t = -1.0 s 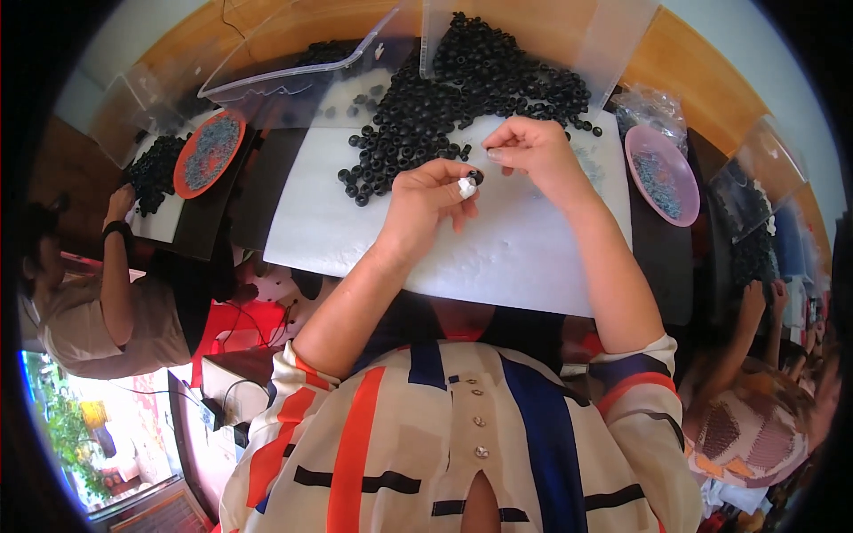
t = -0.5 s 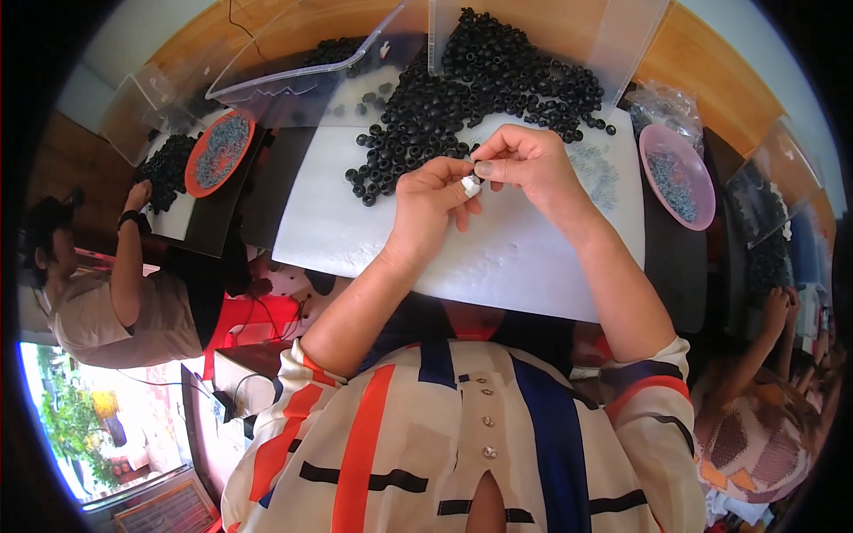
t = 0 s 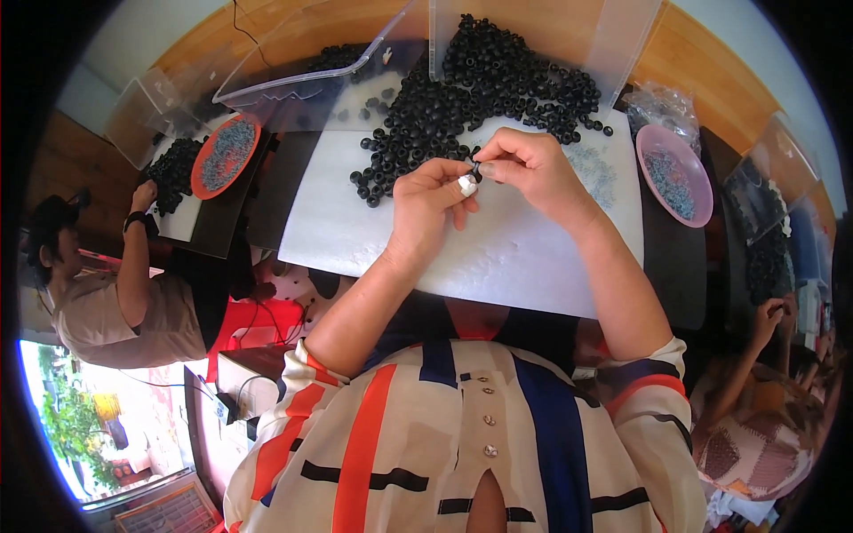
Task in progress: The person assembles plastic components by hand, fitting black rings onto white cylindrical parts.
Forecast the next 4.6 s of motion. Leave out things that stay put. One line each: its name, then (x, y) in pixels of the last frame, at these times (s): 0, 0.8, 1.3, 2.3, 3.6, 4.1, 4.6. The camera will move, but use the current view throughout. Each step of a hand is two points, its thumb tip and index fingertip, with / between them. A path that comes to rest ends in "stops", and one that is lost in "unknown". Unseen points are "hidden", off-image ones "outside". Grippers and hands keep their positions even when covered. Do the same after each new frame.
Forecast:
black plastic ring: (476, 175) (476, 183) (477, 183) (478, 182) (479, 195) (479, 198) (481, 181)
left hand: (469, 178)/(473, 175) (469, 185)/(472, 179) (469, 187)/(471, 182) (470, 180)/(474, 182) (475, 187)/(477, 196) (473, 189)/(479, 201) (471, 178)/(481, 193)
right hand: (486, 169)/(485, 164) (486, 171)/(496, 170) (488, 182)/(495, 174) (479, 185)/(485, 172) (477, 195)/(488, 186) (466, 199)/(479, 190) (473, 185)/(492, 177)

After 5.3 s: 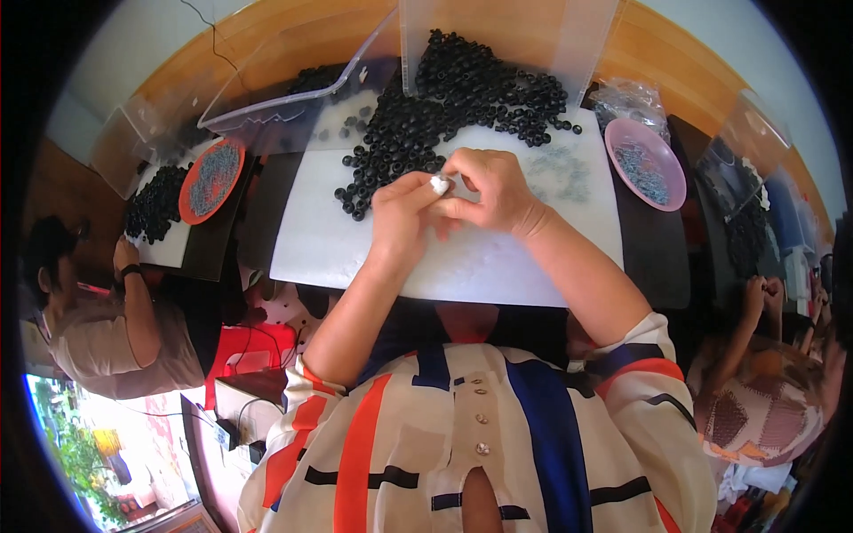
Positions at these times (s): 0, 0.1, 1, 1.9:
black plastic ring: (449, 184) (430, 170) hidden hidden
handful of black plastic rings: (496, 117) (496, 117) (505, 122) (480, 158)
left hand: (439, 179)/(450, 186) (422, 171)/(427, 172) (522, 164)/(523, 118) (476, 239)/(483, 196)
right hand: (441, 199)/(459, 180) (466, 162)/(487, 145) (543, 116)/(545, 113) (528, 130)/(527, 127)

